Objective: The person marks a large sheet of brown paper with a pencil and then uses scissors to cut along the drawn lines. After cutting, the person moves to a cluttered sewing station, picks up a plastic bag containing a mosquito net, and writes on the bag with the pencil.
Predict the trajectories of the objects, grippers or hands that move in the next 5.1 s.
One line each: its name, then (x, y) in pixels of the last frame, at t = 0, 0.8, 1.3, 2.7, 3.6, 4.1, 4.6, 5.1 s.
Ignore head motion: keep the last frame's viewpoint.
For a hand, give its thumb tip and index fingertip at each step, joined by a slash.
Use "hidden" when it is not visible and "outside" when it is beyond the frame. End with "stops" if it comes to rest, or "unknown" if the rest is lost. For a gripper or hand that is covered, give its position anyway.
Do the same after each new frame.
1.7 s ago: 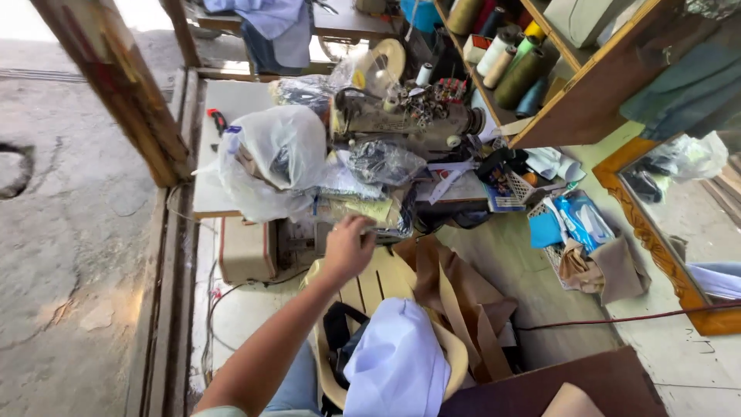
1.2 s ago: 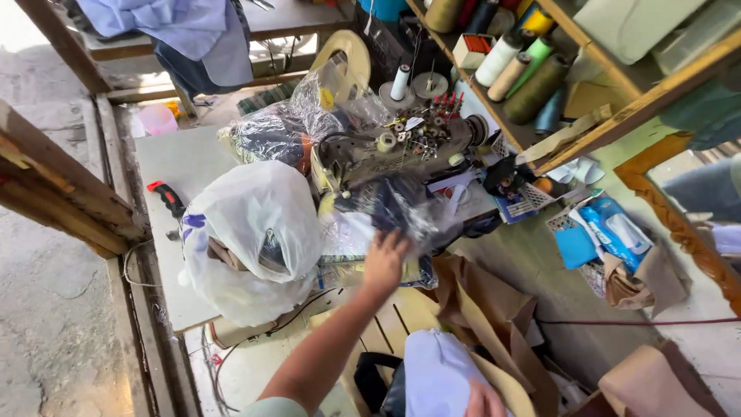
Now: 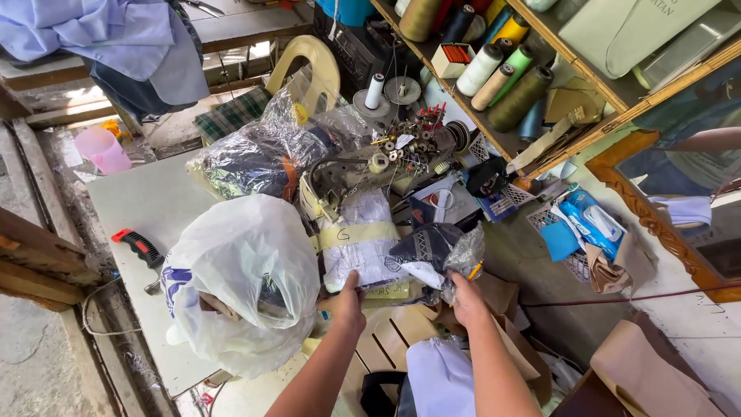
yellow pencil: (475, 271) (528, 294) (454, 244) (273, 333) (260, 366) (264, 378) (278, 370) (286, 366)
clear bag of dark patterned fabric: (434, 251) (483, 263) (420, 226) (425, 221) stops
clear packet with white printed slip: (359, 241) (368, 227) (349, 235) stops
white plastic shopping bag: (243, 281) (243, 281) (243, 281) (234, 257) (247, 269) (243, 275) stops
left hand: (359, 270)/(333, 293) (349, 245)/(352, 251) (352, 324)/(346, 319) (188, 176)/(194, 162) (241, 225)/(239, 220) (258, 235)/(249, 232) (256, 275)/(245, 252) (277, 256)/(255, 250)
right hand: (447, 270)/(449, 273) (496, 279)/(490, 273) (439, 239)/(434, 253) (282, 313)/(269, 290) (308, 340)/(253, 332) (295, 349)/(258, 347) (308, 350)/(270, 343) (307, 357)/(276, 342)

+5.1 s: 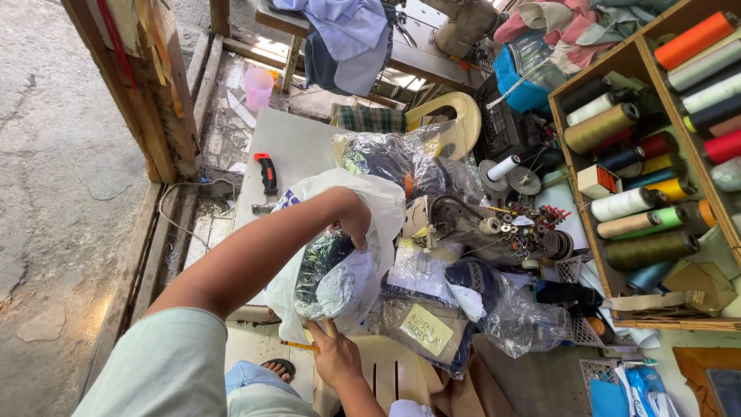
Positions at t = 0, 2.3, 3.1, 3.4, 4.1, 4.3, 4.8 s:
yellow pencil: (302, 346) hidden hidden (392, 251) (406, 282) (396, 296) (462, 199)
white plastic shopping bag: (336, 253) (327, 137) stops
clear printed mosquito net bag: (394, 159) (394, 151) (364, 210) (350, 212) (353, 222) (348, 226) (341, 228)
left hand: (367, 251)/(348, 234) (359, 156)/(356, 136) (323, 285)/(337, 282) (310, 300)/(332, 281) (318, 228)/(308, 205) (298, 238)/(302, 210) (286, 235)/(291, 212)
right hand: (323, 351)/(307, 320) (382, 319)/(380, 313) (408, 256)/(377, 236) (368, 241)/(376, 240) (377, 273)/(380, 270) (361, 293)/(371, 286) (427, 201)/(460, 172)

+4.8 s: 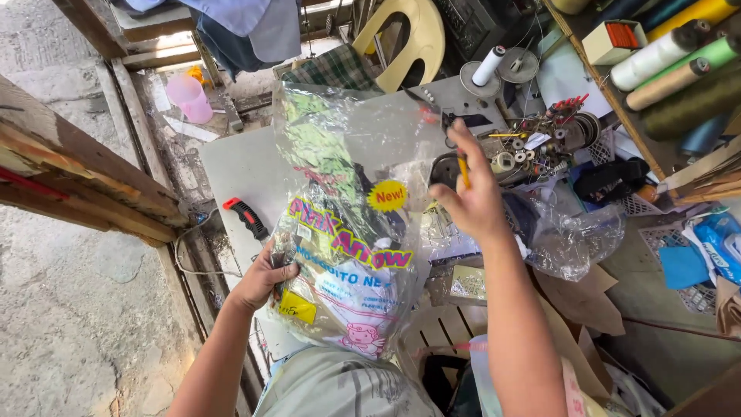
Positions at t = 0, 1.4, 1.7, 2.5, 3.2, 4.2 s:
yellow pencil: (464, 170) (407, 225) (401, 218) (389, 225) (386, 212) (380, 237)
clear printed mosquito net bag: (350, 226) (358, 261) (357, 261) (363, 262) (364, 262) (358, 268)
left hand: (301, 268)/(294, 240) (309, 241)/(320, 225) (302, 235)/(322, 230) (297, 234)/(323, 223) (289, 235)/(319, 224) (293, 239)/(317, 227)
right hand: (427, 195)/(449, 134) (415, 250)/(404, 230) (393, 236)/(389, 210) (409, 237)/(402, 214) (408, 217)/(396, 226) (389, 246)/(390, 246)

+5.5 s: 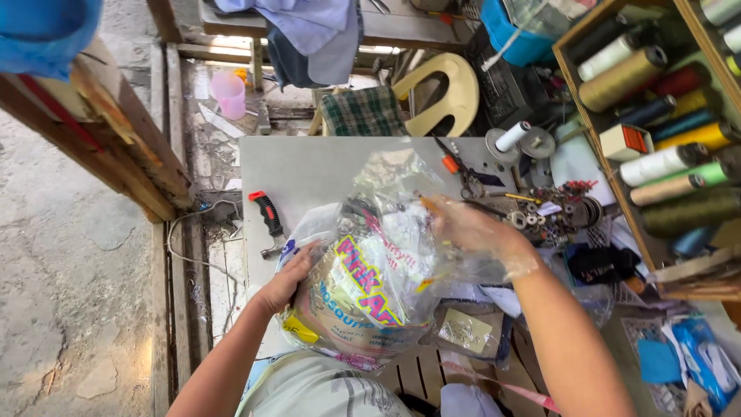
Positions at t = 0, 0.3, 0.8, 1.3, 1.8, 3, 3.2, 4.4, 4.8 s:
yellow pencil: (431, 206) (448, 203) (487, 197) (642, 169) (654, 146) hidden hidden outside outside
clear printed mosquito net bag: (373, 272) (367, 278) (424, 260) (499, 200) (549, 205) (491, 240) (481, 250) hidden hidden
left hand: (315, 257)/(323, 241) (333, 298)/(332, 240) (351, 287)/(333, 221) (343, 137)/(365, 153) (391, 193)/(420, 193) (340, 158)/(377, 170) (342, 180)/(386, 187) unknown
right hand: (436, 213)/(422, 210) (411, 256)/(425, 249) (463, 206)/(458, 217) (649, 188)/(625, 167) (654, 151)/(637, 133) (608, 231)/(653, 165) (598, 255)/(578, 231) outside outside

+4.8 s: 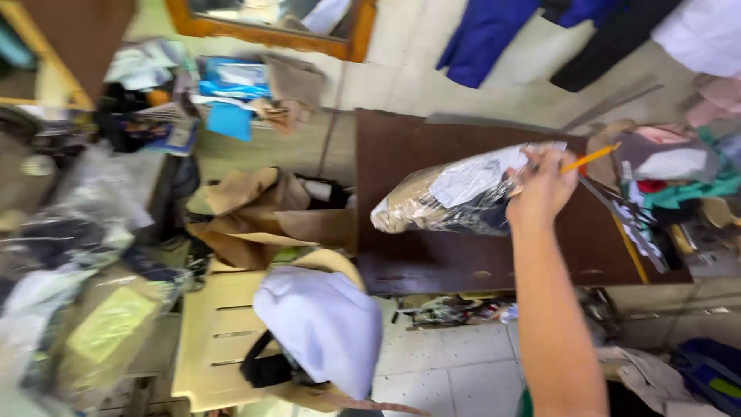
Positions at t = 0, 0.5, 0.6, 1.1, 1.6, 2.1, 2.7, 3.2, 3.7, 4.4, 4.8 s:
yellow pencil: (587, 160) (532, 298) (534, 312) (543, 291) (649, 268) (682, 241) (629, 231) (658, 229) (642, 244) (621, 273) (636, 259)
clear printed mosquito net bag: hidden hidden (236, 309) (301, 295) hidden hidden hidden (713, 211) stops
clear packet of tan and navy fabric: (463, 195) (459, 240) (460, 240) (455, 245) (450, 241) stops
crumpled white paper with sketch: (480, 177) (481, 262) (482, 261) (476, 270) (574, 287) (576, 235) (545, 243) (553, 227) (580, 230) (534, 251) (530, 246)
right hand: (548, 149)/(547, 155) (501, 300)/(499, 289) (504, 312)/(504, 294) (504, 302)/(509, 301) (606, 283)/(608, 284) (636, 255)/(622, 243) (573, 251)/(579, 255) (596, 261)/(582, 250) (597, 260)/(585, 252) (574, 288)/(573, 288) (585, 274)/(589, 261)

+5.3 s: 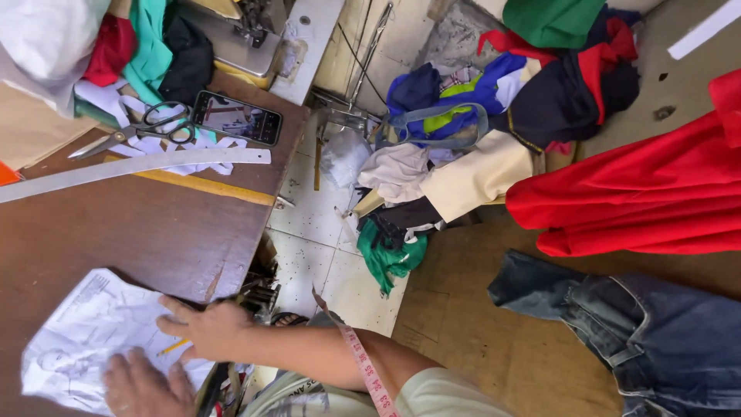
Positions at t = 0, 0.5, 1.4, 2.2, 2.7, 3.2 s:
yellow pencil: (175, 346) (133, 331) (133, 370) outside (35, 256) (70, 263)
crumpled white paper with sketch: (104, 342) (78, 347) (41, 346) (14, 363) stops
left hand: (175, 362)/(133, 350) (155, 367)/(74, 365) unknown
right hand: (182, 361)/(157, 318) (162, 346)/(110, 316) (149, 345)/(123, 319) (58, 283)/(32, 260) (111, 244)/(89, 213) outside

